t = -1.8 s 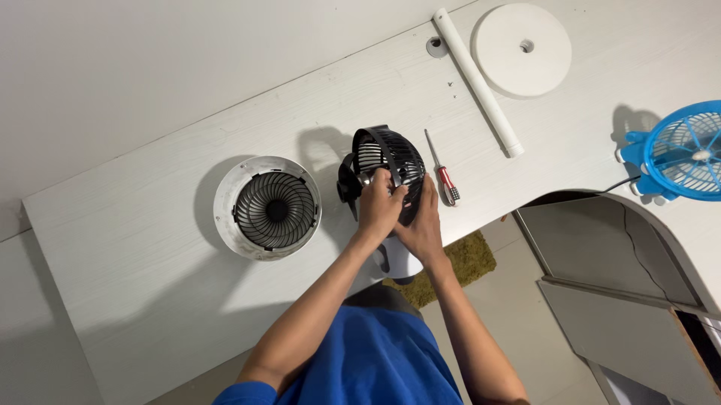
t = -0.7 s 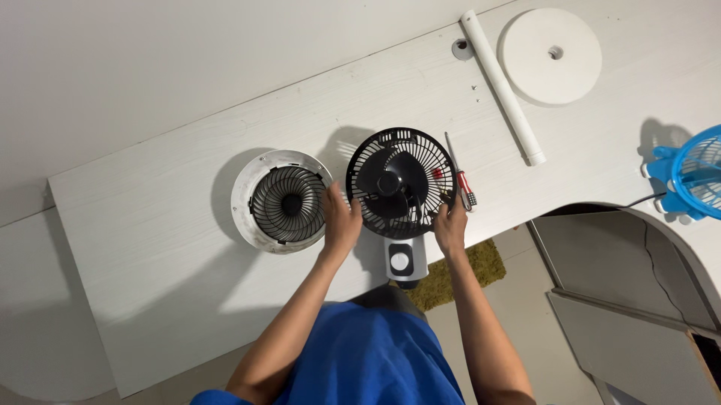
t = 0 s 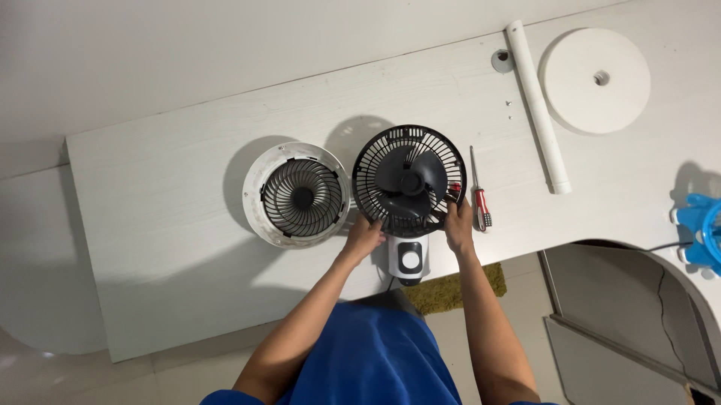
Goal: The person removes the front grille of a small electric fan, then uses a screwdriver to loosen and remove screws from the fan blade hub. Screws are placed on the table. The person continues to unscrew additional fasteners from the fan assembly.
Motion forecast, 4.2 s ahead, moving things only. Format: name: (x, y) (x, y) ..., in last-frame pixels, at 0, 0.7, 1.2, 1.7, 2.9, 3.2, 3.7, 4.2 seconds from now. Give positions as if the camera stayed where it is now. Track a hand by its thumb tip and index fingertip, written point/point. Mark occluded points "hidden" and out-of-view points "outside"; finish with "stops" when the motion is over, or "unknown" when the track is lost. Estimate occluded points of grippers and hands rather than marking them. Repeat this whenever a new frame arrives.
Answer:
small fan body with black blades, black rear cage and white base: (409, 189) (402, 163) (396, 161) (391, 155) stops
white fan front cover with black spiral grille: (296, 195) (296, 195) (296, 195) (296, 195) (228, 211) (218, 210) (221, 197) (228, 195)
left hand: (380, 219)/(375, 214) (381, 199)/(368, 197) (381, 203)/(366, 201) (354, 229)/(341, 213) (216, 217)/(221, 234) (194, 213)/(207, 220) (221, 217)/(208, 215) (245, 231)/(218, 226)
right hand: (451, 202)/(444, 196) (441, 170)/(437, 161) (439, 165)/(440, 160) (430, 196)/(432, 186) (321, 194)/(319, 188) (306, 192)/(294, 190) (277, 182)/(296, 168) (276, 180)/(294, 157)

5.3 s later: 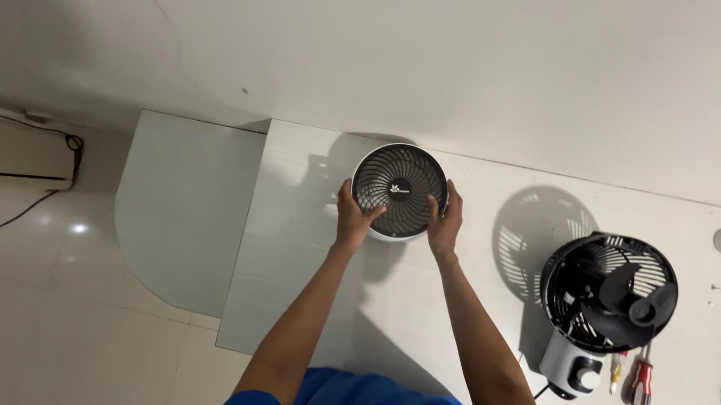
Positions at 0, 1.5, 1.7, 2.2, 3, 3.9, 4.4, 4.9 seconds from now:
small fan body with black blades, black rear cage and white base: (605, 304) (605, 304) (605, 304) (605, 304) (569, 323) (551, 341) (552, 342) (541, 337)
left hand: (385, 207)/(348, 179) (424, 284)/(408, 249) (461, 319)/(452, 282) (539, 355)/(514, 317) (524, 354)/(513, 336) (503, 370)/(492, 353) (498, 360)/(489, 341) (500, 345)/(491, 330)
right hand: (431, 196)/(449, 180) (440, 284)/(470, 264) (472, 322)/(505, 306) (569, 394)/(599, 389) (546, 402)/(571, 374) outside/(543, 387) outside/(532, 391) (542, 391)/(531, 373)

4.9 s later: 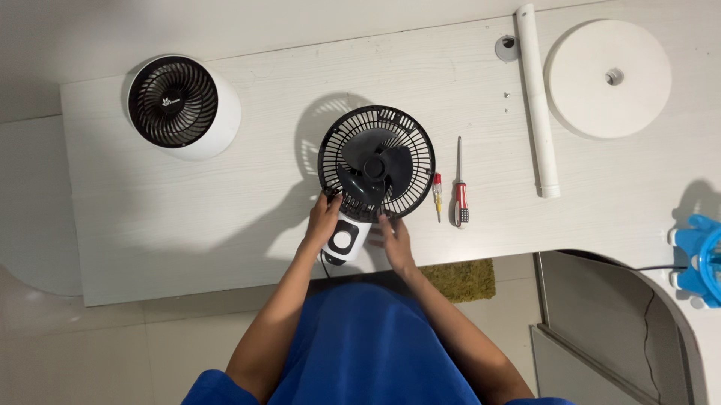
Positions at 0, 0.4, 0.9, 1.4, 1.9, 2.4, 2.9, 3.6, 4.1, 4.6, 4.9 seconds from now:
small fan body with black blades, black rear cage and white base: (373, 174) (377, 176) (384, 191) (390, 197) (386, 212) stops
screwdriver with stars-and-stripes handle: (461, 192) (461, 192) (461, 192) (461, 192) (461, 192) (461, 192) (470, 193) (488, 229) (472, 243) (461, 251) (453, 262)
left hand: (340, 195)/(339, 189) (339, 194)/(338, 183) (340, 191)/(345, 181) (341, 180)/(334, 163) (392, 250)/(405, 222) (444, 225)/(454, 205) (476, 190)/(486, 179) (475, 185)/(483, 186) (472, 169)/(472, 171) (462, 179)/(456, 182) (448, 193)/(452, 173)
right hand: (384, 216)/(385, 212) (384, 221)/(381, 218) (367, 234)/(365, 233) (353, 238)/(364, 237) (401, 266)/(405, 257) (459, 222)/(464, 219) (462, 197)/(475, 198) (478, 242)/(487, 236) (461, 255)/(470, 249) (451, 262)/(461, 254) (445, 270)/(448, 262)

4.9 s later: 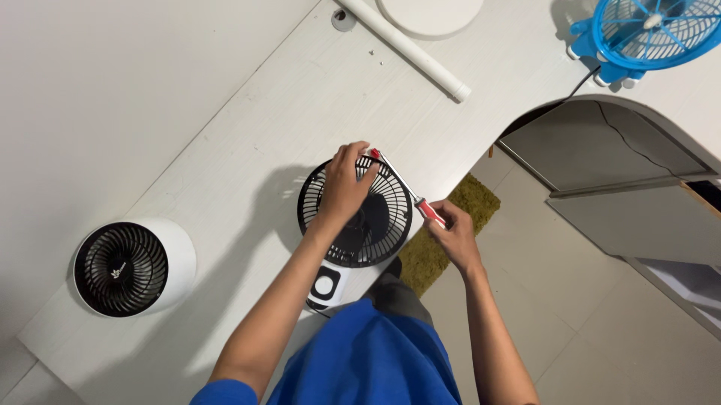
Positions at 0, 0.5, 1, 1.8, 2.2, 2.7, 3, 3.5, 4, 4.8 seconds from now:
small fan body with black blades, black rear cage and white base: (351, 222) (343, 219) (324, 219) (322, 217) (323, 215) stops
screwdriver with stars-and-stripes handle: (427, 210) (421, 256) (399, 268) (382, 262) (381, 258) (381, 251) (386, 237) stops
left hand: (378, 166)/(368, 150) (354, 224)/(359, 203) (325, 213)/(303, 187) (325, 210)/(300, 186) (325, 209)/(300, 185) (324, 208)/(299, 184) (324, 214)/(298, 184) (335, 230)/(312, 194) stops
right hand: (428, 220)/(425, 213) (426, 267)/(422, 258) (404, 279)/(408, 265) (387, 271)/(393, 257) (388, 267)/(392, 254) (389, 259)/(390, 246) (411, 238)/(410, 231) (412, 229)/(420, 235) stops

